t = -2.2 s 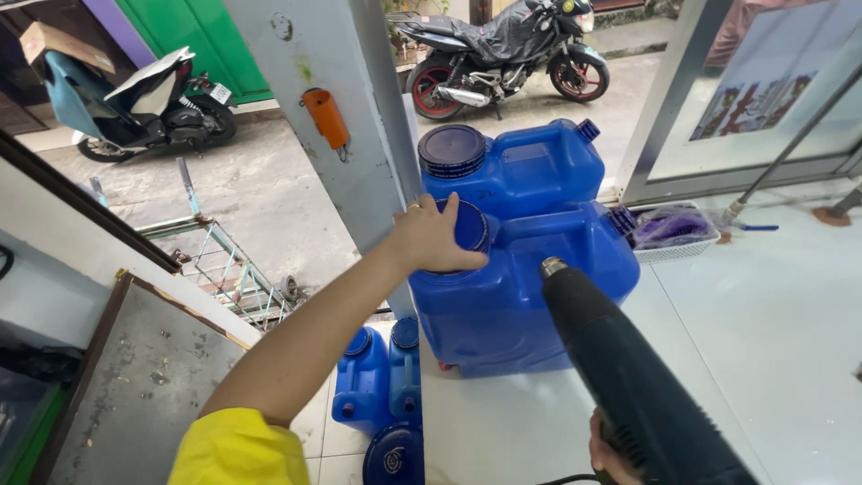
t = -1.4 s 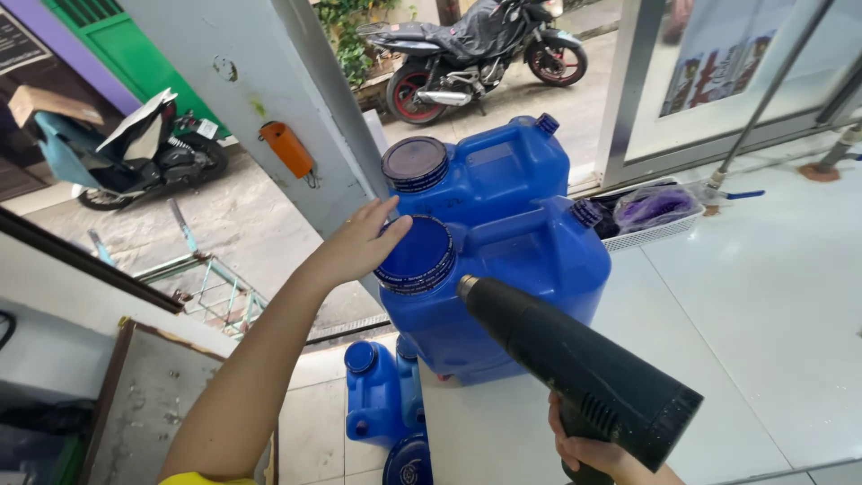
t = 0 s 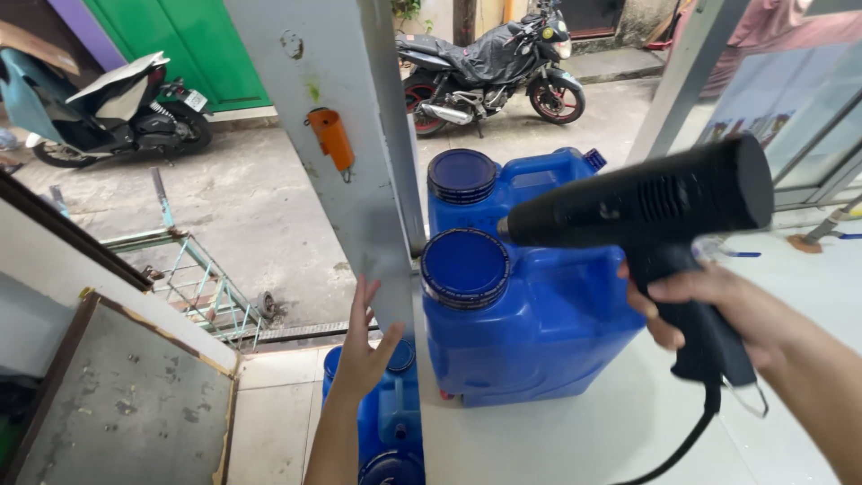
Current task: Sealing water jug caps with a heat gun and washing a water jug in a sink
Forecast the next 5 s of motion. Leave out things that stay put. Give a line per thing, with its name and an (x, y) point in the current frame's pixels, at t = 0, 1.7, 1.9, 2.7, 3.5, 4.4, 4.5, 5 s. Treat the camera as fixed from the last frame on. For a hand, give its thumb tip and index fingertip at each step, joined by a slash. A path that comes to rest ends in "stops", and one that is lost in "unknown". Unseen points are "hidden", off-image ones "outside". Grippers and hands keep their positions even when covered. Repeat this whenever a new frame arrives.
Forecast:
black heat gun: (653, 216) outside outside (276, 221) (315, 255) (252, 215) (241, 242) (295, 385)
left hand: (399, 322)/(361, 274) outside unknown
right hand: (654, 291)/(622, 279) (470, 326)/(413, 253) (453, 321)/(425, 236) (415, 290)/(456, 212) (444, 315)/(434, 234) (443, 313)/(428, 241) (442, 303)/(429, 243) (416, 346)/(409, 291)

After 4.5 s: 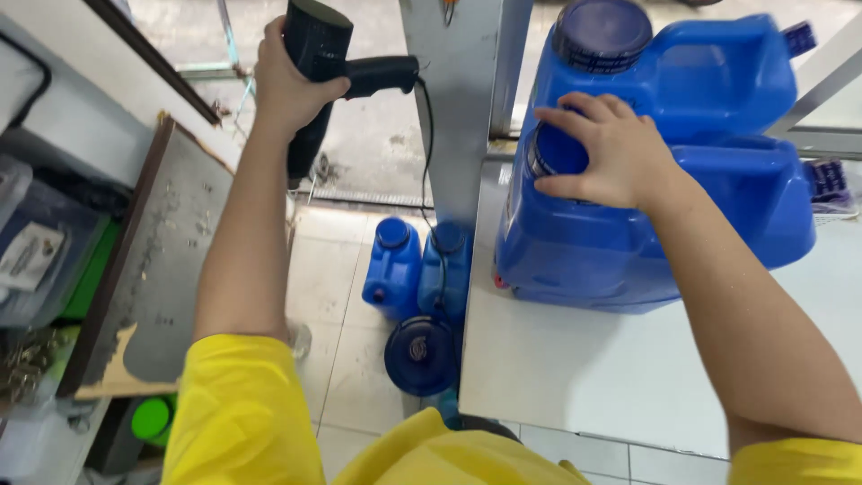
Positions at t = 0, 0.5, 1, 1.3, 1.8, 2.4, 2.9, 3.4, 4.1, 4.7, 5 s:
black heat gun: (321, 74) (367, 239) (427, 260) (425, 245) (446, 241) (451, 237) (459, 230) (457, 227) (448, 224) (417, 266) (385, 273)
left hand: (344, 84)/(292, 23) (348, 263)/(380, 198) (411, 276)/(442, 267) (408, 252)/(445, 235) (472, 165)/(481, 171) (508, 168)/(530, 186) (501, 176)/(522, 189) (415, 215)/(435, 214) (359, 248)/(378, 241) (379, 278)/(412, 226) (365, 295)/(396, 244)
right hand: (538, 185)/(538, 112) (496, 227)/(507, 163) (408, 314)/(428, 293) (412, 287)/(433, 268) (419, 272)/(448, 258) (419, 265)/(453, 253) (424, 257)/(450, 247) (432, 256)/(455, 252) (429, 252)/(453, 248) (417, 305)/(430, 291) (413, 299)/(415, 245)

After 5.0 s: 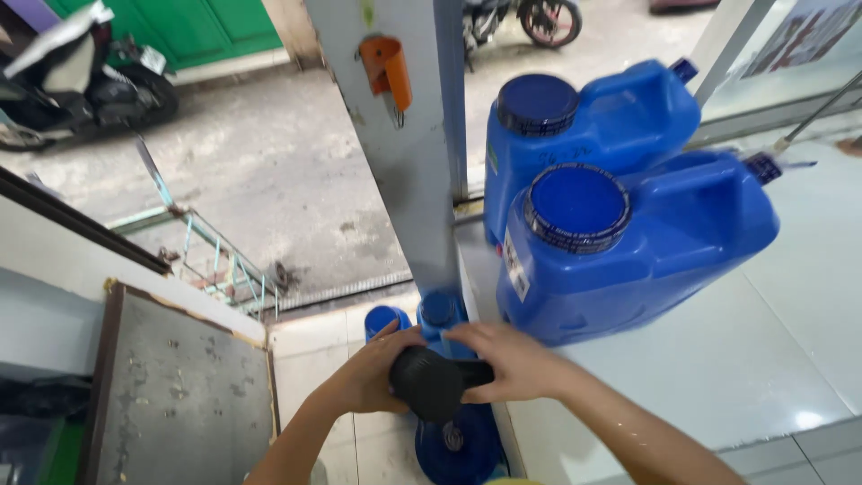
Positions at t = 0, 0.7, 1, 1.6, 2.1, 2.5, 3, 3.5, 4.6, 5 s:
black heat gun: (431, 377) (340, 187) (347, 201) (404, 209) (418, 196) (418, 196) (418, 196) (418, 196) hidden hidden
left hand: (412, 406)/(425, 342) (369, 198)/(319, 183) (376, 209)/(329, 197) (422, 221)/(388, 225) (562, 196)/(540, 168) (555, 156)/(567, 144) (576, 157)/(591, 154) (625, 241)/(606, 174) outside outside
right hand: (470, 395)/(447, 337) (546, 248)/(537, 182) (544, 245)/(535, 182) (547, 252)/(542, 175) (568, 161)/(554, 148) (592, 175)/(614, 136) (604, 173)/(640, 130) (672, 277)/(721, 243) outside outside

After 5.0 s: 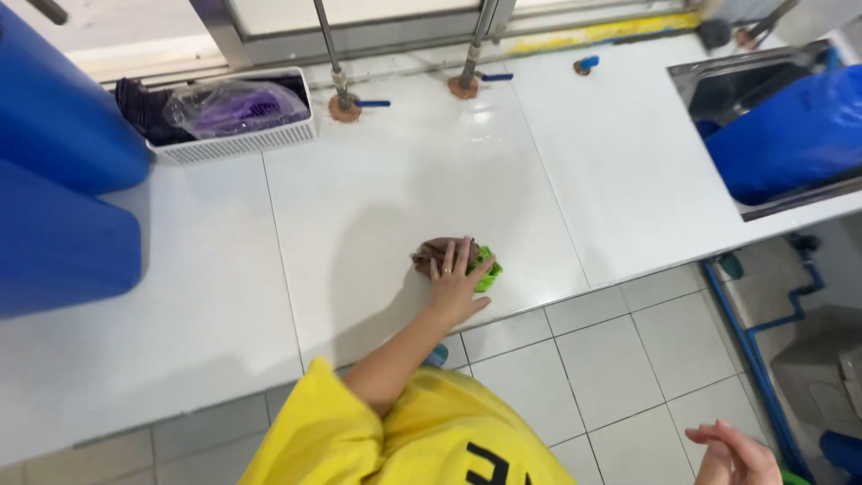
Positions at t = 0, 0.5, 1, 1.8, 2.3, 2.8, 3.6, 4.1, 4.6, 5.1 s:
bunch of green and brown rags: (458, 263) (345, 239) (260, 308) (674, 182) (357, 296) (445, 146) (618, 216) (748, 186) (829, 122) (819, 110)
left hand: (482, 299)/(491, 262) (336, 245)/(302, 225) (343, 363)/(316, 344) (408, 347)/(396, 330) (416, 346)/(406, 329) (395, 332)/(387, 316) (665, 226)/(652, 209) (800, 169)/(758, 155) outside/(819, 104) (832, 103)/(818, 93)
right hand: (721, 452)/(707, 427) (612, 326)/(598, 311) (289, 328)/(274, 283) (665, 185)/(664, 174) (398, 331)/(380, 328) (457, 163)/(444, 147) (649, 249)/(635, 234) (770, 192)/(778, 166) (819, 146)/(821, 115) outside/(816, 132)

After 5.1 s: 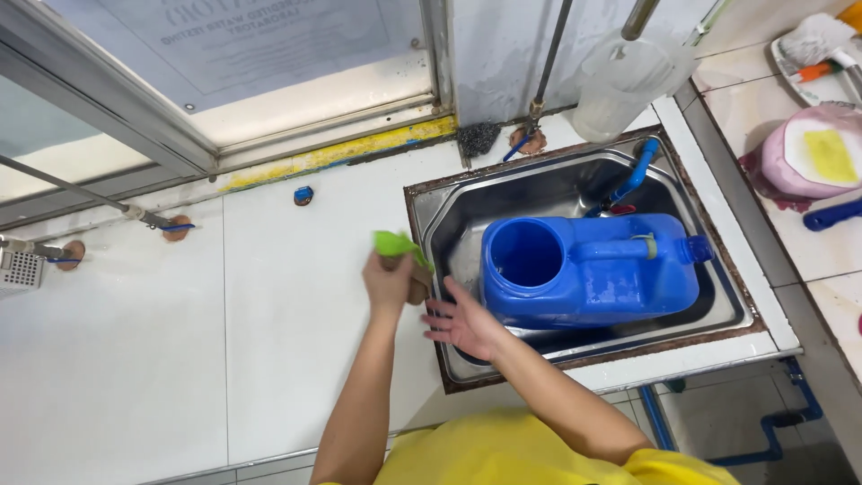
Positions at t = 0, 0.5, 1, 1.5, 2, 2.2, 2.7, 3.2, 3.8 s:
bunch of green and brown rags: (404, 263) (414, 252) (449, 192) (469, 203) (349, 283) (293, 346) stops
open blue water jug: (590, 269) (590, 269) (590, 269) (590, 269) (590, 269) (590, 269) (568, 257) (557, 255) (556, 257)
left hand: (419, 254)/(405, 243) (382, 234)/(386, 230) (476, 186)/(483, 203) (480, 199)/(479, 199) (333, 254)/(312, 256) (290, 309)/(239, 298) (568, 244)/(508, 187) (574, 200)/(527, 167) (558, 198)/(530, 173)
right hand: (445, 281)/(445, 275) (422, 239)/(417, 231) (395, 270)/(420, 263) (421, 243)/(432, 253) (431, 305)/(413, 288) (533, 264)/(522, 228) (583, 248)/(592, 233) (540, 164)/(506, 146) (504, 156)/(493, 155)

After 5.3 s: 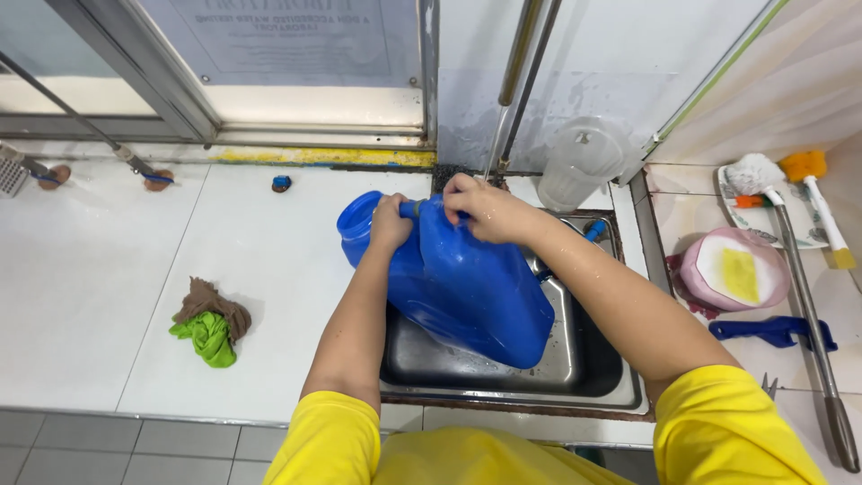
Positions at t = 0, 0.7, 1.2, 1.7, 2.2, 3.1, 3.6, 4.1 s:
open blue water jug: (451, 280) (446, 277) (454, 274) (472, 277) (493, 256) (472, 259) (462, 275) (445, 280)
small dark blue cap: (458, 206) (518, 219) (523, 213) (511, 203) (575, 180) stops
yellow sponge: (738, 273) (738, 273) (738, 273) (738, 273) (720, 266) (531, 241) (517, 191) hidden
left hand: (403, 223)/(408, 206) (489, 194)/(486, 196) (478, 216)/(455, 195) (488, 234)/(477, 173) (505, 226)/(512, 195) (491, 186)/(502, 184) (482, 207)/(475, 208) (454, 205)/(446, 220)
right hand: (467, 224)/(457, 221) (515, 211)/(526, 203) (508, 217)/(508, 202) (469, 226)/(470, 199) (691, 261)/(704, 242) (509, 272)/(515, 242) (494, 225)/(488, 199) (457, 209)/(460, 200)

